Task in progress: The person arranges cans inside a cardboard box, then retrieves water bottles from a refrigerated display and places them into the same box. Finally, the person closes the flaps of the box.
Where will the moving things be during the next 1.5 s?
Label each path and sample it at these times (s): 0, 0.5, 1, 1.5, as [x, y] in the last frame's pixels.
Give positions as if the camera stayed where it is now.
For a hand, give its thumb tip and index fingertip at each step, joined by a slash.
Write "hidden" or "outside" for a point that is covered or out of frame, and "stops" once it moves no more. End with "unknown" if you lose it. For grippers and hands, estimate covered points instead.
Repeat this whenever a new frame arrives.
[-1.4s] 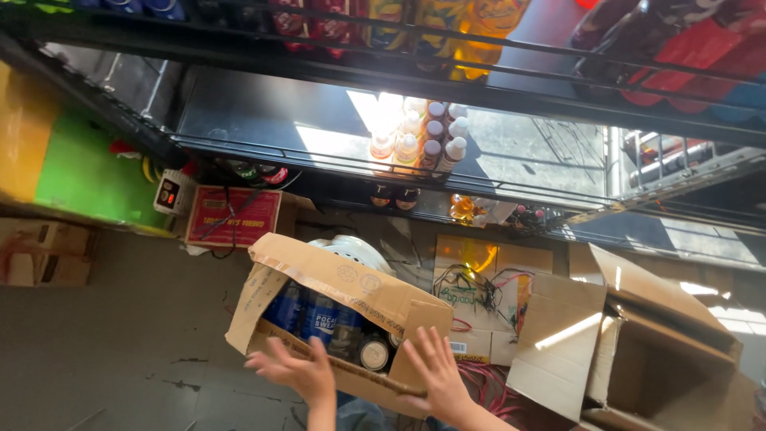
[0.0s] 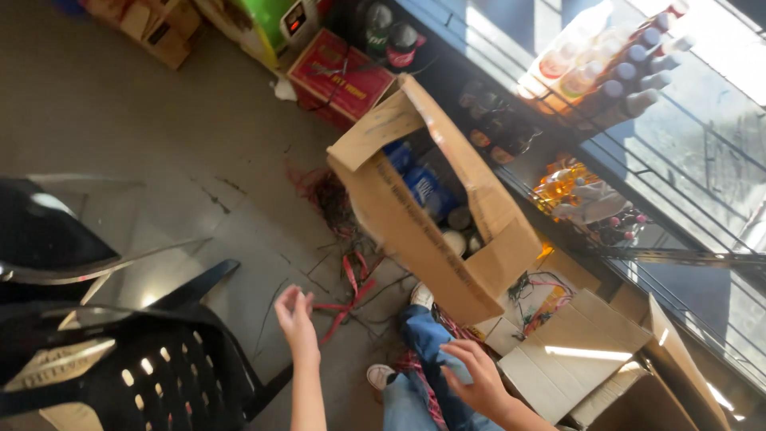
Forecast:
left hand: [300, 296]/[297, 290] outside [391, 410]/[387, 406] [457, 403]/[452, 399]
right hand: [446, 366]/[452, 341] [463, 406]/[461, 398] [519, 430]/[518, 424] [520, 430]/[510, 430]

